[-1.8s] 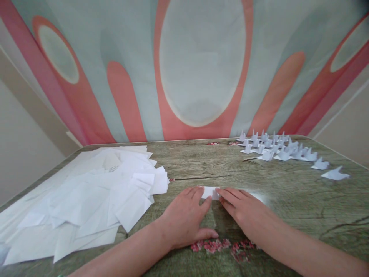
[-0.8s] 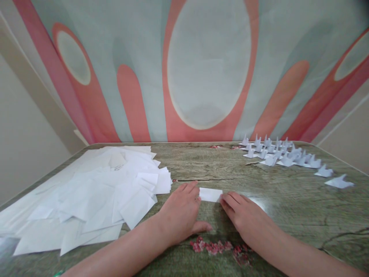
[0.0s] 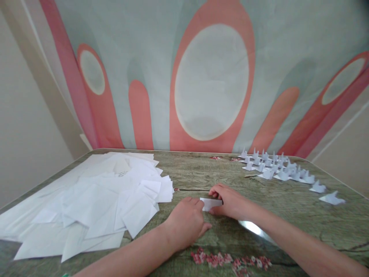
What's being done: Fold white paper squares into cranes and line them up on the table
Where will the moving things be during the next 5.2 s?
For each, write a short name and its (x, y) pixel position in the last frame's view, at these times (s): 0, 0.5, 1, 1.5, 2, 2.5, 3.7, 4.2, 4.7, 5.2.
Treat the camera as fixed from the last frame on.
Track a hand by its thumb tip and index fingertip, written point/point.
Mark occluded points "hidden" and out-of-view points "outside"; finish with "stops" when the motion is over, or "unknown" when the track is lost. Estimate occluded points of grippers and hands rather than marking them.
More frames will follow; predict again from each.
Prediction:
small folded white paper: (211, 205) (215, 205) (215, 199) (211, 202) (211, 202) (212, 204) (212, 208) (213, 206) (213, 214) (213, 217)
left hand: (211, 228)/(202, 218) (204, 210)/(205, 197) (210, 211)/(206, 187) (206, 202)/(205, 188) (206, 202)/(210, 194) (211, 211)/(215, 198) (213, 213)/(215, 199) (214, 211)/(213, 200) (215, 214)/(213, 206) (215, 215)/(213, 211)
right hand: (213, 212)/(211, 198) (217, 205)/(220, 213) (220, 199)/(213, 208) (220, 200)/(216, 202) (219, 204)/(216, 204) (217, 206)/(213, 205) (219, 209)/(213, 203) (221, 208)/(214, 202) (219, 211)/(214, 206) (219, 213)/(216, 213)

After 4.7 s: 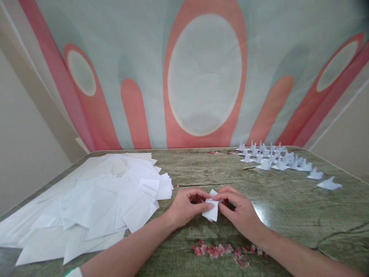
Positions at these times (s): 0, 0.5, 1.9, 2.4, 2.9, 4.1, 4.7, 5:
small folded white paper: (212, 207) (212, 211) (209, 201) (209, 202) (212, 210) (212, 207) (214, 196) (214, 198)
left hand: (214, 207)/(212, 200) (213, 208)/(212, 204) (207, 195)/(204, 198) (208, 195)/(204, 198) (211, 202)/(209, 202) (210, 200)/(210, 205) (206, 196)/(210, 193) (208, 198)/(211, 194)
right hand: (218, 204)/(212, 200) (217, 206)/(214, 207) (219, 202)/(218, 203) (218, 201)/(219, 199) (216, 201)/(214, 204) (217, 203)/(214, 208) (222, 194)/(219, 197) (221, 197)/(218, 199)

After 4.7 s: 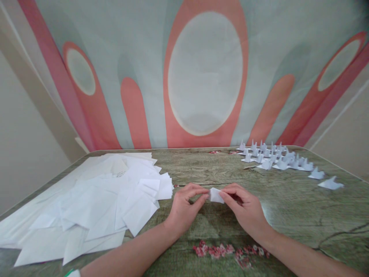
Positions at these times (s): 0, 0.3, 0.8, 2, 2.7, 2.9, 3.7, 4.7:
small folded white paper: (215, 196) (215, 198) (213, 199) (213, 208) (214, 205) (214, 207) (214, 210) (215, 207)
left hand: (207, 196)/(210, 193) (209, 198)/(212, 194) (208, 199)/(210, 200) (212, 202)/(211, 204) (213, 204)/(214, 208) (210, 205)/(208, 204) (212, 207)/(212, 194) (209, 212)/(217, 206)
right hand: (223, 194)/(220, 197) (222, 197)/(219, 199) (219, 201)/(217, 202) (217, 205)/(209, 203) (216, 202)/(210, 200) (215, 203)/(210, 202) (214, 200)/(213, 206) (214, 196)/(217, 195)

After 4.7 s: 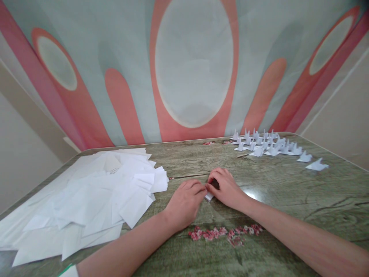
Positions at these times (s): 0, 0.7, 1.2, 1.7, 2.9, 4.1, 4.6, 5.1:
left hand: (202, 201)/(210, 194) (202, 203)/(213, 195) (203, 210)/(214, 201) (199, 215)/(213, 202) (203, 206)/(210, 198) (209, 212)/(210, 200) (211, 215)/(215, 197) (212, 218)/(213, 197)
right hand: (208, 185)/(210, 185) (208, 185)/(211, 183) (208, 185)/(211, 183) (210, 186)/(211, 181) (218, 193)/(210, 190) (212, 187)/(213, 190) stops

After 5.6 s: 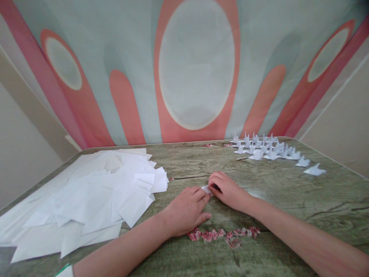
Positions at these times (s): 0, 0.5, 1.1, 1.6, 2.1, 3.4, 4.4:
left hand: (212, 219)/(212, 199) (212, 218)/(212, 199) (212, 217)/(212, 199) (212, 218)/(212, 199) (212, 217)/(212, 198) (206, 215)/(209, 204) (197, 193)/(202, 191)
right hand: (210, 187)/(211, 190) (211, 187)/(210, 188) (213, 187)/(215, 190) (214, 188)/(214, 189) (215, 184)/(212, 185) (214, 198)/(211, 197) (216, 201)/(203, 196)

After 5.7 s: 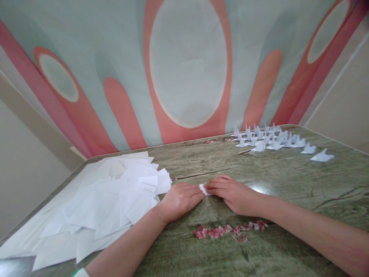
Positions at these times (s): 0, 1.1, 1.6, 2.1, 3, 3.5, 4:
left hand: (201, 199)/(207, 196) (200, 195)/(204, 193) (200, 196)/(207, 195) (203, 197)/(209, 193) (204, 191)/(205, 192) stops
right hand: (222, 197)/(205, 195) (224, 197)/(205, 194) (221, 195)/(206, 195) (218, 197)/(206, 198) (226, 194)/(206, 196) (224, 196)/(208, 198) (230, 197)/(206, 194)

